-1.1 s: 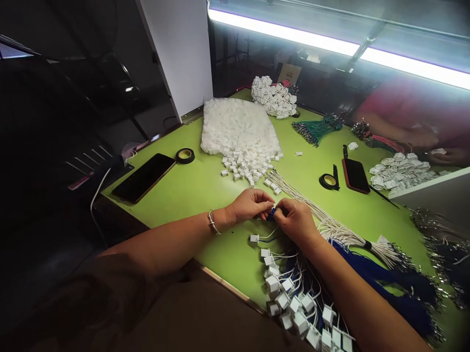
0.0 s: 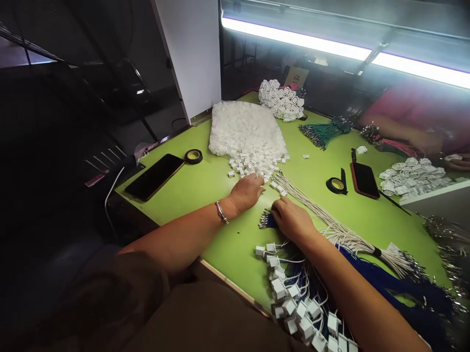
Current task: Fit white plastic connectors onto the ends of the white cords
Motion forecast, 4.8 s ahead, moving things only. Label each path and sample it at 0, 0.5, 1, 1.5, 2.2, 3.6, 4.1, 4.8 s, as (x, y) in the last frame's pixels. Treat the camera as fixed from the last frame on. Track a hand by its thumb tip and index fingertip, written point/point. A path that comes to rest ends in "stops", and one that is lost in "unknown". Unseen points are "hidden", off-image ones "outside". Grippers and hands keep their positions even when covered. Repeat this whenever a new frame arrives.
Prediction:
white plastic connector: hidden (274, 196) (277, 203) (279, 204) (277, 209) (280, 205) stops
single blue wire: hidden (290, 230) (289, 226) (290, 226) (291, 220) hidden hidden hidden
single white cord: hidden hidden hidden hidden (302, 198) (284, 206) stops
left hand: (263, 188)/(262, 186) (277, 195)/(276, 195) (281, 201)/(279, 199) (282, 206)/(278, 202) (282, 209)/(277, 205) (280, 205)/(277, 201) (282, 208)/(277, 202) (280, 209)/(279, 207)
right hand: (274, 211)/(275, 212) (284, 204)/(284, 208) (285, 208)/(282, 211) (284, 209)/(281, 213) (301, 199)/(301, 199) (287, 206)/(284, 208) (288, 208)/(285, 215) (288, 212)/(284, 216)

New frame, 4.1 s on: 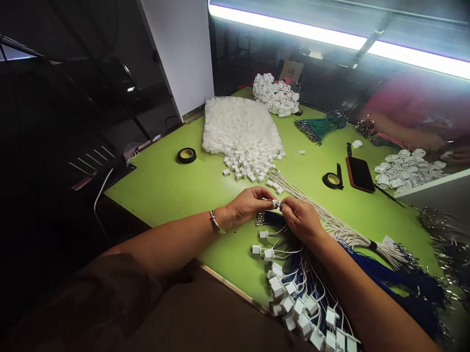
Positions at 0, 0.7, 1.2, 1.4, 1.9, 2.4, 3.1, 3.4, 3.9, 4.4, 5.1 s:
white plastic connector: hidden hidden hidden hidden hidden (272, 198) (276, 206) (274, 208) (278, 203) stops
single blue wire: hidden hidden hidden hidden (271, 207) (279, 200) (280, 208) (279, 209) (289, 218) (285, 211) hidden
single white cord: hidden hidden hidden hidden hidden hidden hidden hidden (295, 197) (284, 195) (282, 204)
left hand: (278, 205)/(274, 200) (276, 206)/(275, 204) (292, 256)/(297, 261) (291, 255)/(298, 260) (228, 173)/(229, 171) (273, 197)/(272, 193) (279, 206)/(278, 201) (276, 205)/(277, 201) (279, 205)/(279, 202) stops
right hand: (284, 205)/(281, 212) (284, 210)/(280, 213) (284, 206)/(280, 206) (274, 213)/(273, 215) (277, 208)/(275, 210) (281, 204)/(279, 207) (281, 208)/(278, 212) (279, 210)/(276, 213) (298, 197)/(296, 199) (287, 197)/(283, 198) (286, 205)/(285, 211)

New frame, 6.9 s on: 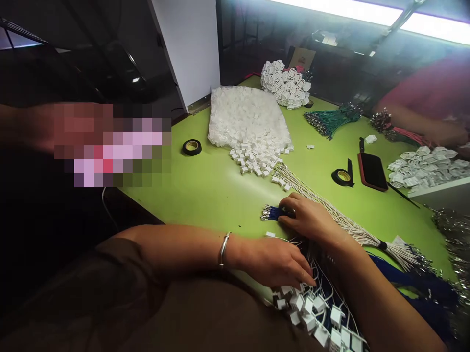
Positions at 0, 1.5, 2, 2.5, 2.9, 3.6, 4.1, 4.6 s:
white plastic connector: hidden (256, 165) (277, 194) (280, 198) (282, 201) (281, 197) stops
left hand: (304, 287)/(315, 300) (256, 170)/(261, 167) (280, 190)/(282, 190) (285, 193)/(279, 196) stops
right hand: (282, 216)/(280, 208) (286, 201)/(285, 203) (288, 199)/(286, 204) (287, 201)/(285, 209) (286, 202)/(285, 211) (304, 192)/(302, 192) (308, 192)/(309, 193) (311, 188)/(310, 187)

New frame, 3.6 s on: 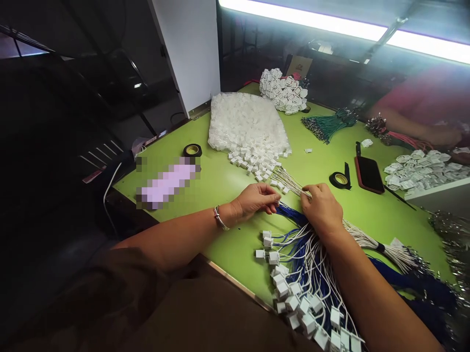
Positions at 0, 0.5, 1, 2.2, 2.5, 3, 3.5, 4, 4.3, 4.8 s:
single white cord: hidden hidden (305, 191) (285, 202) (285, 203) (285, 205) (284, 207) hidden hidden hidden
left hand: (285, 196)/(278, 199) (283, 197)/(276, 200) (283, 198)/(276, 200) (282, 197)/(278, 199) (283, 197)/(279, 200) (285, 200)/(279, 203) (286, 202)/(279, 205) (296, 275)/(298, 274) (270, 185)/(265, 183) (258, 177)/(260, 172)
right hand: (302, 194)/(300, 194) (306, 194)/(307, 195) (309, 191)/(308, 189) (288, 203)/(286, 207) (287, 204)/(287, 210) (285, 205)/(285, 213) (285, 208)/(284, 216) (295, 199)/(291, 195) (278, 206)/(277, 208) (279, 204)/(278, 207)

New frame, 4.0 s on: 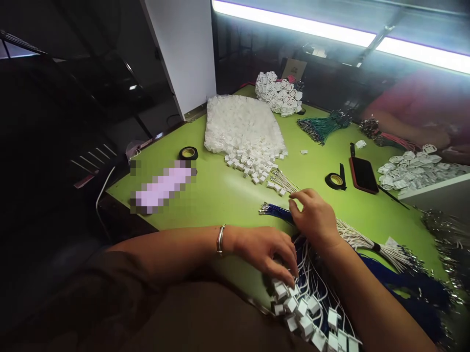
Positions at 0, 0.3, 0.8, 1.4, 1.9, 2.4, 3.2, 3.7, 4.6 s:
white plastic connector: hidden hidden (254, 175) (265, 185) (267, 193) (276, 196) (277, 204) stops
left hand: (294, 279)/(296, 278) (267, 188)/(262, 185) (256, 179)/(258, 174) (267, 185)/(270, 183) (269, 192)/(272, 190) (278, 196)/(280, 194) (278, 202)/(281, 199) stops
right hand: (292, 201)/(289, 197) (276, 208)/(275, 210) (277, 206)/(276, 209) (276, 204)/(275, 208) (275, 205)/(274, 207) (285, 202)/(283, 204) (284, 206)/(282, 208) (291, 200)/(287, 202) (285, 199)/(281, 199)

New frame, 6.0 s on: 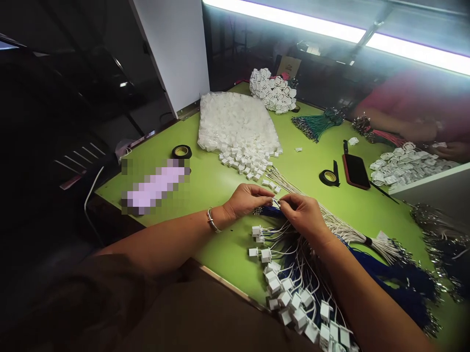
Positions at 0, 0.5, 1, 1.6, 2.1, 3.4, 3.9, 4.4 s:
left hand: (275, 200)/(275, 195) (279, 208)/(280, 205) (281, 223)/(285, 224) (252, 179)/(253, 181) (251, 177)/(257, 175) (273, 198)/(274, 193) stops
right hand: (282, 203)/(277, 206) (283, 205)/(281, 211) (273, 204)/(273, 207) (268, 205)/(267, 205) (264, 209)/(265, 210) (279, 202)/(276, 206) (278, 204)/(274, 207) (291, 193)/(290, 193)

